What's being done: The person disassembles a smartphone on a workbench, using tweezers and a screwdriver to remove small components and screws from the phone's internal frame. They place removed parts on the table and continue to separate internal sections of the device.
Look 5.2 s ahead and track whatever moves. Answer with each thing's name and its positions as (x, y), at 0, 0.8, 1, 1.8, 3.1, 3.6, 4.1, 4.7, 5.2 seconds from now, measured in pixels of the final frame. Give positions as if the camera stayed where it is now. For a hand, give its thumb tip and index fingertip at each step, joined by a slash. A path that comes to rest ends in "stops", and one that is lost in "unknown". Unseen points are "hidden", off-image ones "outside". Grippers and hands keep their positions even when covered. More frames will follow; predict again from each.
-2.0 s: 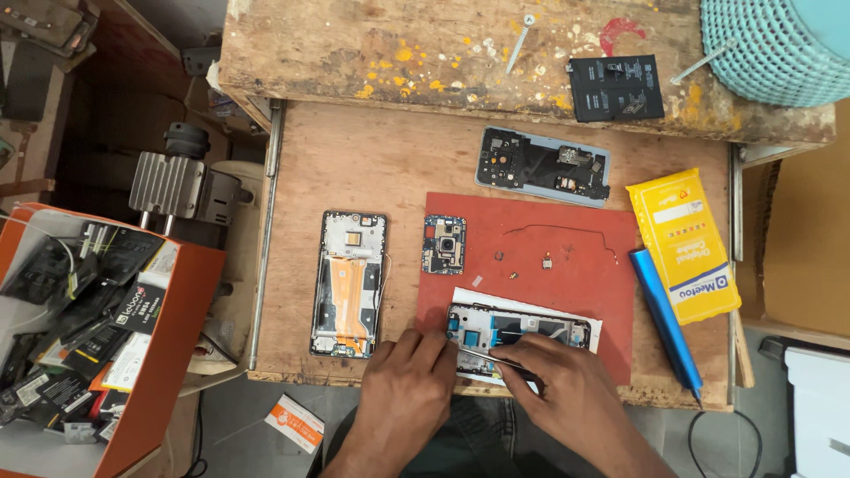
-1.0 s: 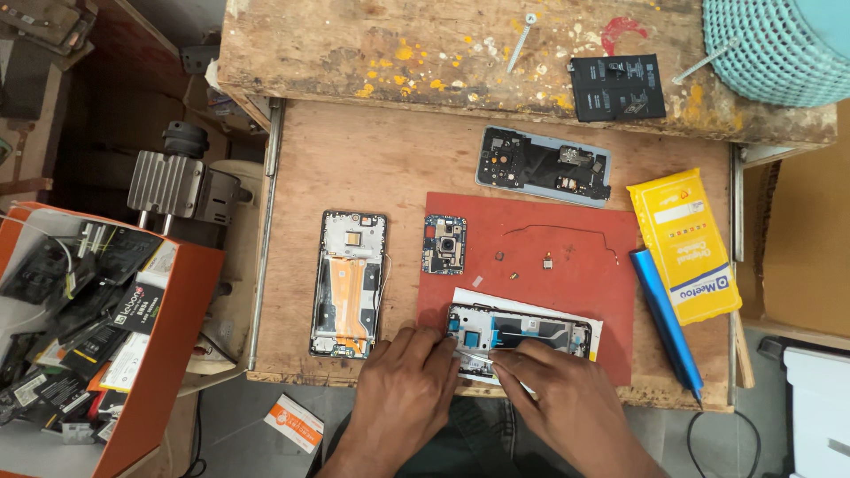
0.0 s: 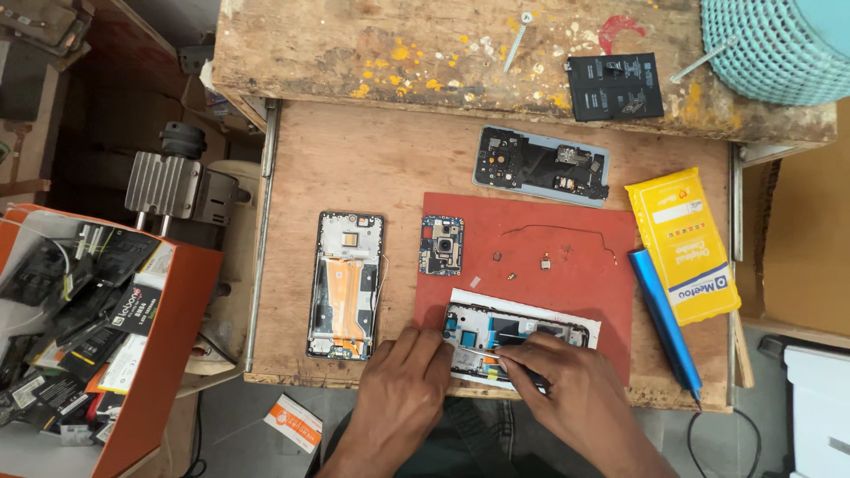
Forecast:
metal tweezers: (505, 361) (505, 359) (504, 360) (487, 360) (505, 361) (486, 362) (489, 376) (517, 378) (524, 277)
left hand: (436, 377)/(444, 346) (422, 348)/(424, 342) (415, 342)/(417, 335) (422, 372)/(421, 363) (425, 371)/(423, 363) (424, 371)/(424, 364) (425, 374)/(424, 362) (432, 387)/(423, 382) (390, 352)/(392, 337)
right hand: (508, 366)/(504, 348) (508, 367)/(502, 348) (507, 367)/(503, 351) (489, 370)/(485, 351) (501, 364)/(494, 350) (492, 373)/(487, 353) (497, 387)/(490, 367) (519, 385)/(513, 366) (514, 281)/(517, 267)

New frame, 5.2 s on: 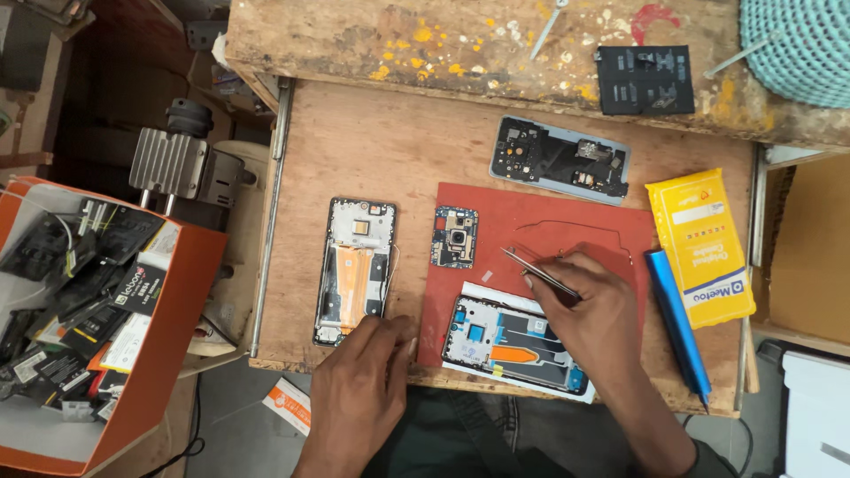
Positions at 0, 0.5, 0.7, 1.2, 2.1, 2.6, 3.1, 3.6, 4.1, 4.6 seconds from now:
metal tweezers: (542, 275) (533, 282) (482, 336) (457, 343) (458, 343) (469, 340) (475, 354) (484, 361) stops
left hand: (403, 345)/(406, 330) (431, 357)/(424, 345) (443, 374)/(435, 340) (444, 366)/(437, 347) (445, 365)/(438, 346) (443, 363)/(441, 340) (455, 367)/(460, 367) stops
right hand: (532, 278)/(536, 264) (526, 287)/(532, 276) (486, 340)/(488, 327) (462, 348)/(464, 335) (464, 350)/(464, 335) (475, 348)/(472, 332) (476, 362)/(472, 343) (476, 368)/(476, 348) (476, 371)/(478, 354) (479, 371)/(479, 354)

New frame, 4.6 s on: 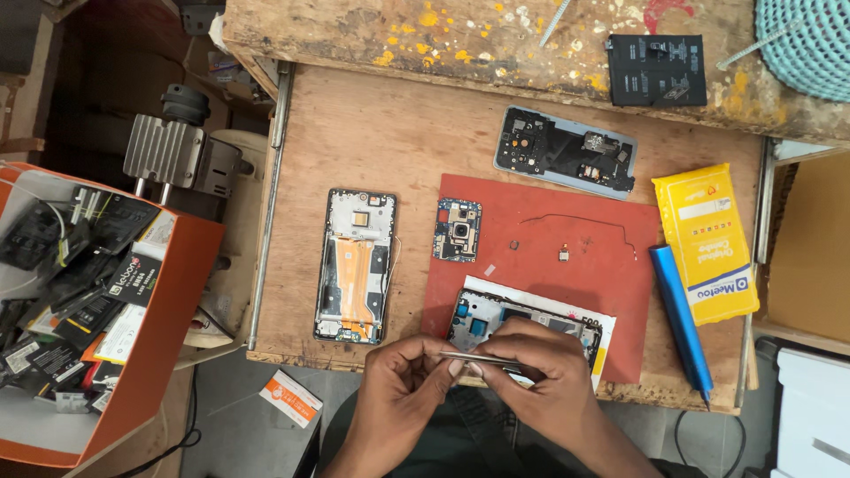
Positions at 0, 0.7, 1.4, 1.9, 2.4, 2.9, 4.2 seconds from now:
metal tweezers: (486, 360) (498, 374) (462, 336) (460, 336) (457, 339) (465, 335) (520, 303)
left hand: (458, 366)/(462, 364) (462, 373)/(465, 367) (447, 362)/(440, 337) (447, 361)/(438, 343) (448, 360)/(439, 342) (447, 361)/(441, 336) (445, 362)/(437, 329)
right hand: (478, 368)/(479, 350) (494, 373)/(494, 356) (467, 341)/(467, 326) (468, 344)/(465, 328) (465, 346)/(464, 330) (466, 341)/(468, 328) (524, 353)/(507, 347)

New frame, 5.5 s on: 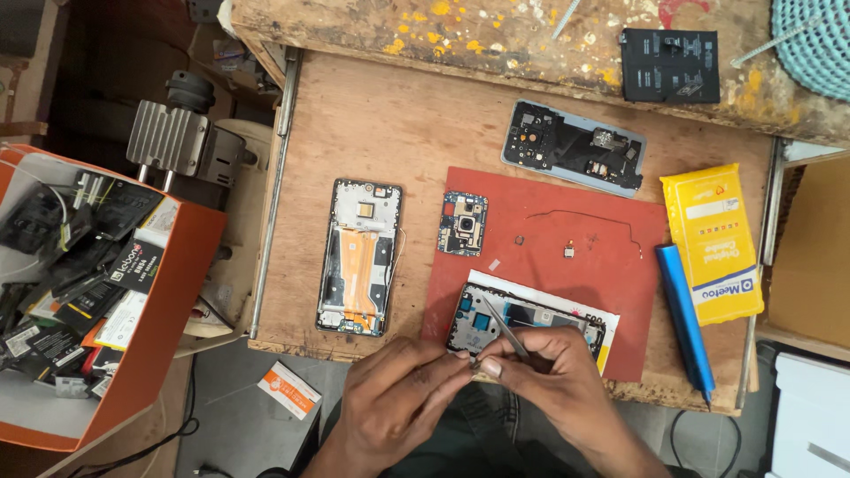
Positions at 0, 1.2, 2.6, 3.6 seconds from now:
metal tweezers: (507, 332) (526, 381) (519, 388) (517, 384)
tiny phone component: (474, 362) (487, 396) stops
left hand: (469, 375)/(461, 355) (481, 401)/(484, 399) (472, 397)/(479, 389) (471, 399)/(482, 389)
right hand: (492, 365)/(482, 365) (498, 399)/(496, 394) (502, 397)/(503, 386) (503, 402)/(504, 390)

